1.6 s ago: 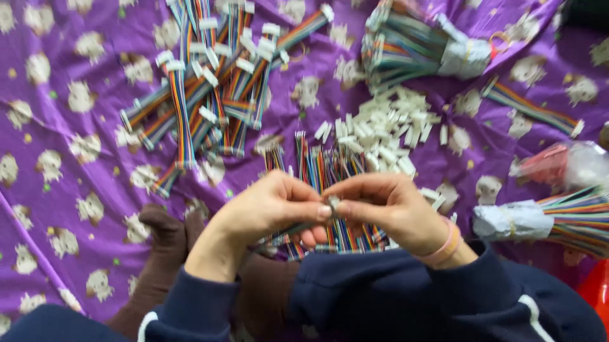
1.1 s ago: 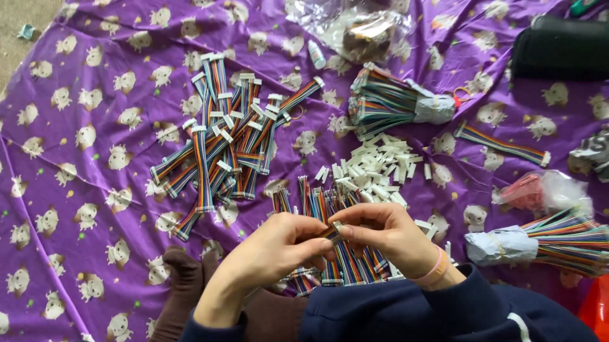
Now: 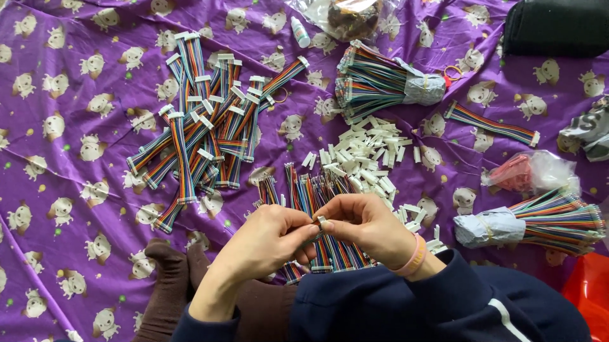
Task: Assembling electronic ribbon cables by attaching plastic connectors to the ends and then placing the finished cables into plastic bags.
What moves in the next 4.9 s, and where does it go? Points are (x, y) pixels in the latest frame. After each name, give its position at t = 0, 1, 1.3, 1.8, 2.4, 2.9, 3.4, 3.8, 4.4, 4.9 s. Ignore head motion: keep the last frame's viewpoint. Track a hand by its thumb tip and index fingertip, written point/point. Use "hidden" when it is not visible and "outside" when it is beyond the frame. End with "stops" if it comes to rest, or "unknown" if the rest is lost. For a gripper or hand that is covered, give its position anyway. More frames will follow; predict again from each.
rainbow ribbon cable with white connector: (281, 245) (276, 243) (249, 206) (214, 154) stops
rainbow ribbon cable: hidden hidden hidden (276, 217) (279, 170) (273, 197) (304, 257) stops
left hand: (314, 231)/(318, 248) (314, 227)/(320, 242) (288, 196)/(284, 192) (289, 237)/(277, 246) (322, 203)/(332, 199) (263, 173)/(278, 170) (325, 220)/(335, 221) (331, 223)/(340, 221) (330, 221)/(339, 220) (329, 225)/(338, 226)
right hand: (324, 227)/(317, 223) (331, 216)/(324, 208) (329, 207)/(319, 192) (326, 209)/(318, 208) (325, 222)/(321, 229) (308, 251)/(313, 264) (336, 204)/(323, 209) (328, 211)/(324, 210) stops

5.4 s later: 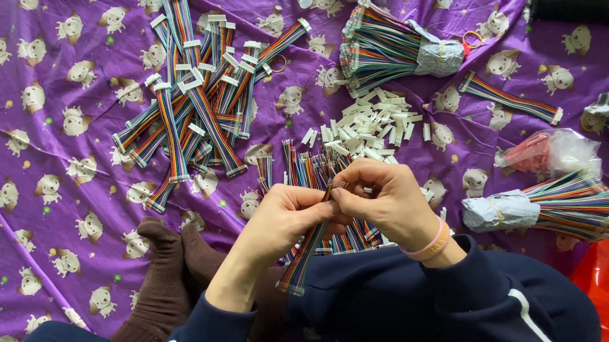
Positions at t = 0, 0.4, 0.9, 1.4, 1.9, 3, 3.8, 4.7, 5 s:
rainbow ribbon cable: (309, 239) (313, 241) (313, 246) (311, 243) (311, 244) (298, 214) (292, 210) (297, 216) (297, 216)
left hand: (336, 204)/(345, 204) (341, 204)/(349, 206) (340, 214)/(348, 216) (338, 204)/(346, 211) (341, 209)/(348, 216) (332, 183)/(341, 192) (324, 182)/(332, 184) (331, 192)/(341, 198) (328, 191)/(340, 200)
right hand: (338, 195)/(333, 189) (335, 188)/(327, 186) (334, 186)/(324, 188) (335, 185)/(330, 186) (336, 179)/(328, 185) (360, 155)/(333, 165) (347, 170)/(337, 174) (338, 167)/(336, 184) (337, 168)/(335, 186)

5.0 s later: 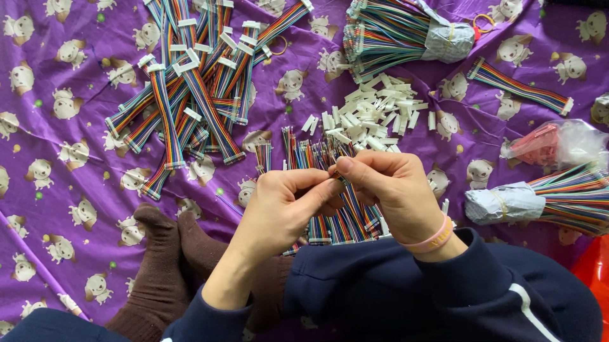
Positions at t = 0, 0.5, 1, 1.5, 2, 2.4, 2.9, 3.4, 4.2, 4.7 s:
rainbow ribbon cable: (300, 209) (291, 211) (289, 219) (287, 223) (286, 228) (286, 228) (285, 227) (286, 227) (286, 215) (285, 215)
white plastic connector: hidden (342, 173) (336, 184) (335, 190) (340, 189) (339, 189) (338, 191) (339, 191) stops
left hand: (333, 183)/(345, 193) (331, 191)/(342, 193) (327, 201)/(339, 203) (329, 206)/(338, 213) (323, 207)/(330, 216) (324, 207)/(330, 218) (325, 206)/(329, 220) (324, 209)/(327, 220) (325, 199)/(330, 211) (326, 198)/(331, 210)
right hand: (342, 160)/(340, 179) (353, 189)/(335, 133) (353, 185)/(332, 173) (348, 195)/(331, 185) (352, 194)/(336, 183) (352, 193)/(335, 182) (352, 194)/(334, 183) (351, 193)/(334, 183) (349, 188)/(335, 176) (352, 191)/(335, 176)

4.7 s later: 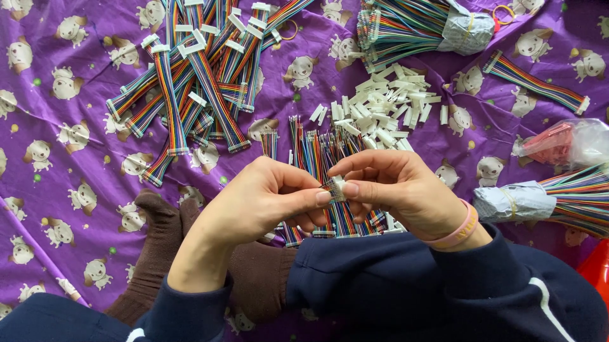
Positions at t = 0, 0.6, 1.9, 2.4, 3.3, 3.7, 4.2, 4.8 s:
left hand: (325, 198)/(329, 210) (323, 199)/(326, 214) (321, 206)/(324, 218) (324, 201)/(327, 217) (324, 195)/(329, 207) (324, 191)/(329, 203) (326, 195)/(330, 207) (314, 183)/(322, 192)

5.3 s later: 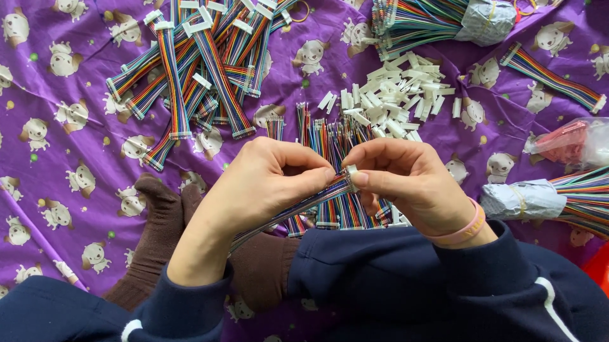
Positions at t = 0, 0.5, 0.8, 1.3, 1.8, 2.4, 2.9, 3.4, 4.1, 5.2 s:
rainbow ribbon cable: (290, 210) (288, 212) (287, 213) (287, 212) (287, 214) (287, 216) (285, 221) (295, 224) (273, 208) (278, 203)
white plastic connector: (351, 176) (350, 176) (349, 179) (349, 179) (347, 181) (346, 183) (343, 186) (347, 192) (352, 185) (353, 179)
left hand: (326, 178)/(332, 186) (327, 179)/(333, 180) (318, 175)/(326, 174) (318, 171)/(332, 168) (324, 181)/(328, 188) (323, 185)/(326, 190) (326, 187)/(327, 190) (331, 191)/(331, 194) (328, 194)/(320, 199) (333, 191)/(322, 212)
right hand: (359, 180)/(348, 167) (359, 179)/(347, 167) (356, 182)/(344, 170) (356, 183)/(343, 169) (356, 185)/(342, 173) (354, 186)/(341, 177) (353, 190)/(343, 182) (353, 196)/(343, 188) (357, 189)/(350, 179) (342, 203)/(330, 202)

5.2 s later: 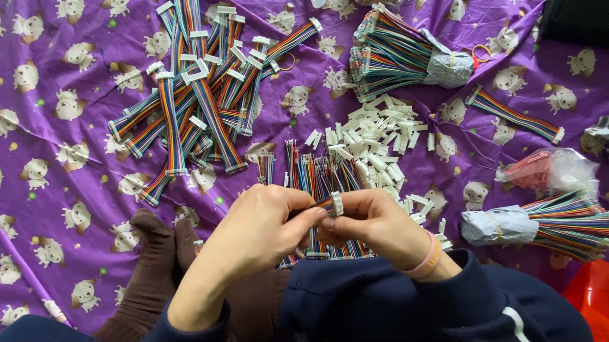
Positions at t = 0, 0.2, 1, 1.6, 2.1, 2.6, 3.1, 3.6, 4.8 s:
rainbow ribbon cable: (266, 228) (255, 232) (261, 225) (264, 221) (265, 212) (265, 209) (266, 207) (269, 213) hidden
white plastic connector: (337, 203) (325, 213) (331, 207) (332, 207) (331, 205) (333, 205) (333, 199) (330, 202) hidden
left hand: (317, 216)/(308, 236) (305, 225)/(298, 234) (315, 214)/(311, 237) (316, 211)/(315, 229) (312, 202)/(311, 209) (316, 197)/(308, 207) (311, 208)/(303, 219) (316, 213)/(311, 217) (334, 189)/(318, 179)
right hand: (328, 226)/(317, 225) (337, 221)/(320, 203) (335, 212)/(326, 204) (335, 212)/(326, 203) (335, 210)/(327, 203) (336, 209)/(328, 202) (337, 203)/(330, 195) (335, 206)/(327, 198) (369, 143)/(408, 104)

